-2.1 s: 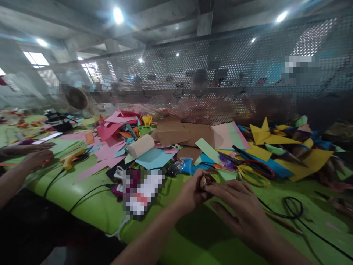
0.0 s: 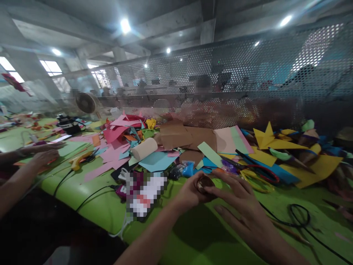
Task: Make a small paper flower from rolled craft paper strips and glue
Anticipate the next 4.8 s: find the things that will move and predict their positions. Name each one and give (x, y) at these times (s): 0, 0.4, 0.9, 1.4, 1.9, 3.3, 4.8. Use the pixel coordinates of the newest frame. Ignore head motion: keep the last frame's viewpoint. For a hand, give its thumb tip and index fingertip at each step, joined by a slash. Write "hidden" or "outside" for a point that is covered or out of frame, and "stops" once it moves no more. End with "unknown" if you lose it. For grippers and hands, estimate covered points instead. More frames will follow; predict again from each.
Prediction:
brown rolled paper cone: (205, 185) (205, 189) (206, 190) (203, 184) (205, 186) (214, 194) (211, 189)
right hand: (216, 203)/(206, 189) (211, 203)/(205, 195) (211, 204)/(203, 190) (215, 198)/(206, 183) (212, 199)/(208, 189) (219, 193)/(215, 194) (216, 196)/(209, 185)

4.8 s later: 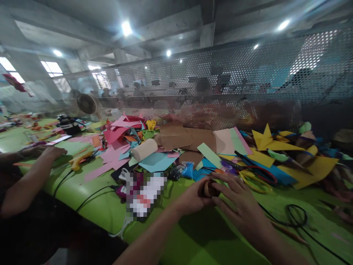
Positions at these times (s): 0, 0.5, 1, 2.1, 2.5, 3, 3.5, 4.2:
brown rolled paper cone: (210, 189) (209, 187) (209, 186) (208, 181) (210, 184) (208, 185) (207, 188) (207, 191)
left hand: (224, 204)/(219, 186) (223, 202)/(218, 183) (221, 202)/(218, 184) (218, 192)/(215, 180) (219, 195)/(216, 180) (218, 192)/(213, 187) (214, 204)/(212, 189) (220, 205)/(218, 184)
right hand: (215, 196)/(208, 185) (217, 194)/(210, 183) (217, 195)/(211, 186) (229, 190)/(226, 189) (229, 191)/(223, 187) (224, 192)/(217, 183) (217, 198)/(209, 186) (211, 202)/(205, 188)

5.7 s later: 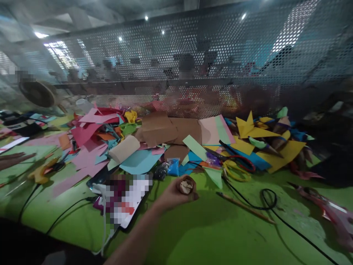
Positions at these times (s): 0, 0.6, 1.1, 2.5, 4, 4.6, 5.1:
light green folded paper cone: (215, 177) (215, 177) (214, 177) (207, 183) (212, 194) (201, 191) (200, 193)
left hand: (201, 201)/(192, 190) (201, 201)/(192, 189) (197, 193)/(189, 183) unknown

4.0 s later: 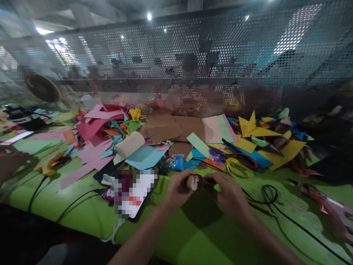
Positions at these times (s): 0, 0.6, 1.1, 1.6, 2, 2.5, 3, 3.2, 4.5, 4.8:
brown rolled paper cone: (193, 183) (191, 177) (187, 175) (182, 169) (184, 171) (186, 173) (182, 170) (183, 172) (199, 182) (200, 180)
light green folded paper cone: (216, 188) (206, 184) (204, 185) (199, 177) (200, 176) (201, 176) (198, 174) (199, 178) (208, 174) (209, 175)
left hand: (198, 187)/(199, 180) (206, 190)/(199, 178) (205, 187)/(195, 177) (199, 175)/(191, 170) (200, 176)/(192, 172) (202, 180)/(194, 173) (197, 173)/(191, 171) (198, 174)/(191, 173) (207, 190)/(201, 180) (208, 189)/(203, 177)
right hand: (207, 184)/(204, 180) (206, 188)/(203, 184) (206, 181)/(208, 186) (203, 191)/(199, 169) (203, 179)/(203, 175) (204, 178)/(207, 181) (209, 175)/(209, 172) (206, 180)/(203, 179) (205, 178)/(207, 177) (207, 177)/(208, 177)

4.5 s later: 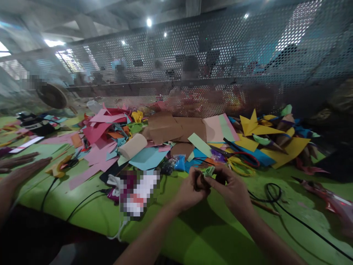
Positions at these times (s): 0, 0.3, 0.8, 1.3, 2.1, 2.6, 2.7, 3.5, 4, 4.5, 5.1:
left hand: (209, 189)/(202, 179) (210, 187)/(205, 176) (210, 185)/(209, 172) (211, 184)/(208, 171) (207, 183)/(207, 174) (206, 180)/(208, 172) (204, 177)/(208, 171) (207, 179)/(209, 172) (202, 176)/(203, 171) (203, 177)/(204, 172) (206, 184)/(206, 176)
right hand: (206, 177)/(208, 175) (208, 176)/(209, 176) (208, 175)/(209, 174) (209, 175)/(209, 175) (212, 174)/(208, 176) (212, 175)/(206, 173) (212, 175)/(205, 171) (211, 175)/(203, 171) (215, 173)/(213, 173) (213, 178)/(209, 177) (210, 179)/(212, 182)

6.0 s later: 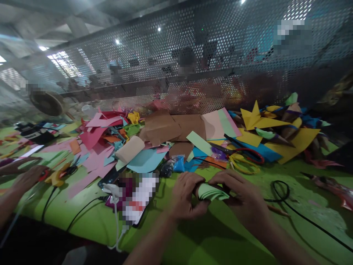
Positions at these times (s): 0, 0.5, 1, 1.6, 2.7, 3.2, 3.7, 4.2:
light green folded paper cone: (211, 192) (213, 197) (213, 194) (210, 191) (202, 176) (197, 173) (199, 173) (200, 173)
left hand: (206, 199)/(206, 183) (209, 204)/(206, 183) (209, 200)/(207, 181) (207, 197)/(207, 180) (200, 183)/(202, 176) (196, 179)/(197, 171) (197, 178)/(198, 173) (201, 181)/(199, 172)
right hand: (222, 189)/(211, 187) (214, 186)/(209, 187) (216, 189)/(210, 186) (218, 189)/(209, 186) (210, 183)/(208, 187) (210, 183)/(209, 180) (210, 183)/(206, 185) (211, 183)/(208, 185)

